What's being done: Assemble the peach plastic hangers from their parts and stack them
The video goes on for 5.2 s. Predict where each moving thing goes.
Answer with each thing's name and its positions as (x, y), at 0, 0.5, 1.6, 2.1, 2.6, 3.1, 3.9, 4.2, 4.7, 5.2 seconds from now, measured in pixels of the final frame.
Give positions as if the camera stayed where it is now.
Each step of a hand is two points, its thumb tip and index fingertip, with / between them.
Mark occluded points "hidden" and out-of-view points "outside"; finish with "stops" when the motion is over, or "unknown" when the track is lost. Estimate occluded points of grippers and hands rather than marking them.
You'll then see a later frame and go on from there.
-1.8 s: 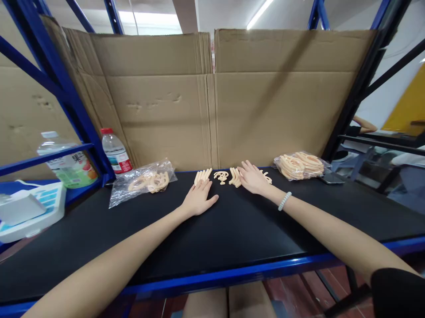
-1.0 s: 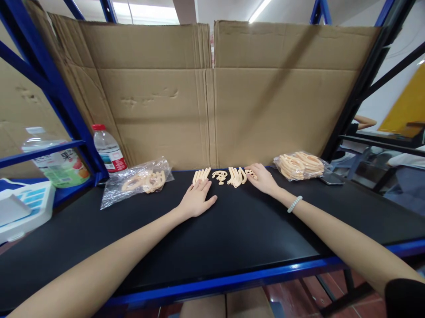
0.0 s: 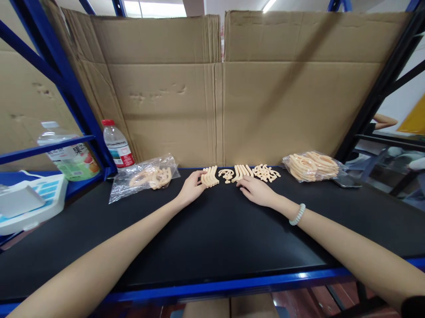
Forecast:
peach plastic hanger arm: (204, 178) (203, 178) (203, 175) (202, 174) (203, 174) (225, 176) (212, 174) (207, 181) (209, 187) (212, 195)
peach plastic hanger hook: (226, 173) (226, 173) (226, 173) (226, 173) (226, 173) (239, 178) (230, 185) (237, 181) (236, 186) (237, 188)
left hand: (205, 184)/(208, 174) (205, 186)/(208, 177) (206, 187)/(207, 180) (204, 184)/(207, 182) (204, 177)/(208, 176) (229, 193)/(230, 191) (223, 191)/(218, 180) (224, 193)/(219, 188) (228, 196)/(222, 194) (229, 199)/(222, 202)
right hand: (242, 187)/(237, 187) (243, 189)/(236, 188) (242, 189)/(235, 186) (232, 179)/(224, 172) (233, 173)/(230, 175) (243, 175)/(245, 177) (239, 179)/(239, 184) (236, 186)/(239, 181) (231, 193)/(231, 195) (230, 196)/(234, 196)

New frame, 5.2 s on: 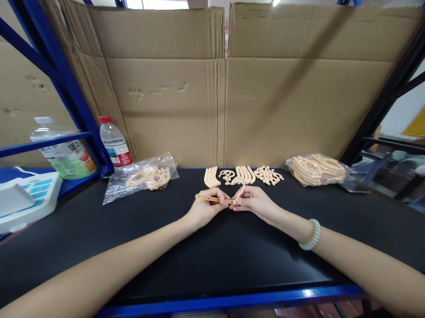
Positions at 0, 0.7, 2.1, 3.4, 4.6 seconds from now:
peach plastic hanger arm: (212, 199) (211, 186) stops
peach plastic hanger hook: (239, 192) (243, 187) (232, 181) (230, 180) (227, 186)
peach plastic hanger arm: (252, 175) (252, 175) (252, 172) (242, 170) (243, 185)
left hand: (231, 203)/(223, 206) (232, 199)/(223, 193) (232, 196)/(222, 193) (232, 199)/(225, 193) (233, 204)/(227, 200)
right hand: (232, 200)/(236, 199) (233, 196)/(237, 197) (254, 179)/(252, 182) (240, 189)/(239, 186) (233, 203)/(232, 198)

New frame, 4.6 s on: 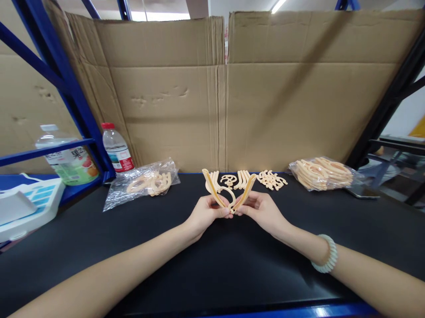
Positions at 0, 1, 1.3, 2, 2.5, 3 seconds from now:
peach plastic hanger arm: (213, 191) (211, 195) (220, 208) (224, 208) (224, 204) (225, 203)
peach plastic hanger hook: (229, 192) (229, 184) (230, 200) (233, 192) (234, 189) (238, 188)
peach plastic hanger arm: (245, 193) (247, 196) (254, 207) stops
left hand: (235, 212)/(229, 207) (216, 187)/(214, 191) unknown
right hand: (235, 210)/(234, 205) (254, 185)/(257, 182) (260, 185)/(260, 182) (252, 206)/(252, 206) (249, 205)/(253, 206) (251, 204)/(257, 206)

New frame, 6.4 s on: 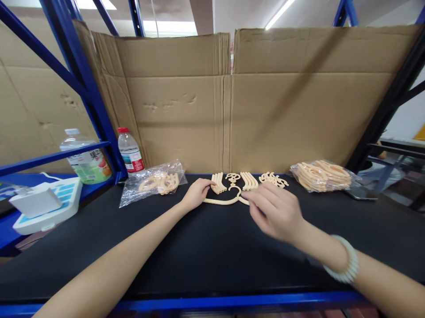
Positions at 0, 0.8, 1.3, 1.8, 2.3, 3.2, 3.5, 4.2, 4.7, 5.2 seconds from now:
peach plastic hanger arm: (213, 184) (213, 184) (211, 181) (212, 182) (208, 179) (224, 190) (218, 193) (222, 202) stops
peach plastic hanger hook: (233, 176) (231, 176) (241, 171) (244, 190) (245, 194) (248, 189) (254, 191) (250, 195) stops
left hand: (208, 187)/(216, 186) (208, 191)/(217, 190) (213, 191)/(216, 193) (206, 187)/(214, 190) (206, 180)/(211, 182) (232, 197)/(221, 182) (230, 198)/(225, 196) (237, 204)/(231, 205) (239, 206)/(233, 208) (240, 206)/(234, 208)
right hand: (253, 203)/(243, 198) (232, 180)/(230, 181) (239, 170)/(238, 172) (244, 192)/(243, 191) (247, 195)/(244, 191) (248, 197)/(250, 187) (248, 196)/(249, 195) (245, 201)/(246, 203) stops

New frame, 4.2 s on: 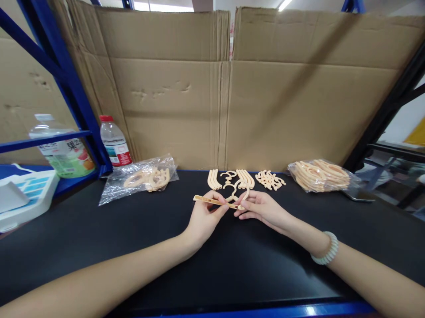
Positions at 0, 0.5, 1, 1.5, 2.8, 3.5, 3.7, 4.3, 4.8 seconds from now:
peach plastic hanger arm: (214, 202) (216, 204) (217, 203) (216, 201) (216, 192) (214, 192) (213, 192) (213, 192) (215, 195)
peach plastic hanger hook: (246, 195) (246, 195) (248, 194) (249, 193) (239, 182) (237, 181) (236, 181) (228, 187) (227, 193)
left hand: (230, 205)/(224, 206) (233, 207)/(227, 209) (234, 207)/(227, 209) (234, 208)/(226, 206) (240, 206)/(231, 201) (238, 204)/(230, 200) (236, 204)/(228, 199) (236, 207)/(229, 200) (238, 210)/(233, 206)
right hand: (240, 202)/(240, 204) (239, 201)/(243, 204) (238, 202)/(243, 204) (239, 203)/(243, 204) (247, 187)/(236, 188) (256, 174)/(253, 175) (258, 178)/(254, 178) (248, 195)/(250, 175) (243, 200)/(241, 190)

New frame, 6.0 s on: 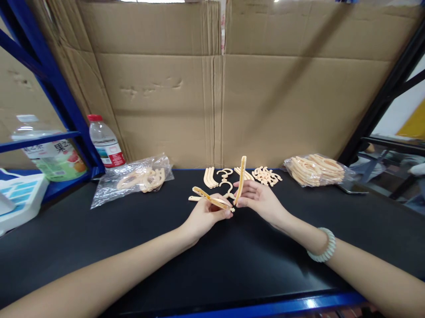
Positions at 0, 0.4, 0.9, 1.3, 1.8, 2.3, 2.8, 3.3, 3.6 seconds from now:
peach plastic hanger arm: (211, 199) (213, 195) (214, 192) (213, 189) (211, 187) (199, 176) (211, 194) (211, 200) (212, 199)
peach plastic hanger hook: (222, 199) (223, 197) (227, 190) (228, 185) (228, 177) (225, 159) (231, 171) (232, 178) (232, 177)
peach plastic hanger arm: (242, 182) (240, 185) (242, 188) (242, 185) (251, 184) (247, 184) (249, 194) (249, 199) (249, 199)
left hand: (236, 213)/(231, 209) (236, 212)/(232, 208) (235, 209)/(230, 203) (236, 209)/(230, 203) (232, 201)/(228, 198) (206, 177)/(201, 173) (200, 194)/(195, 192) (201, 204)/(195, 201) (201, 204)/(194, 202)
right hand: (236, 202)/(234, 186) (235, 205)/(233, 193) (234, 208)/(236, 200) (232, 207)/(238, 200) (237, 201)/(242, 194) (253, 187)/(254, 182) (261, 194)/(266, 190) (263, 203)/(267, 198) (262, 204)/(266, 201)

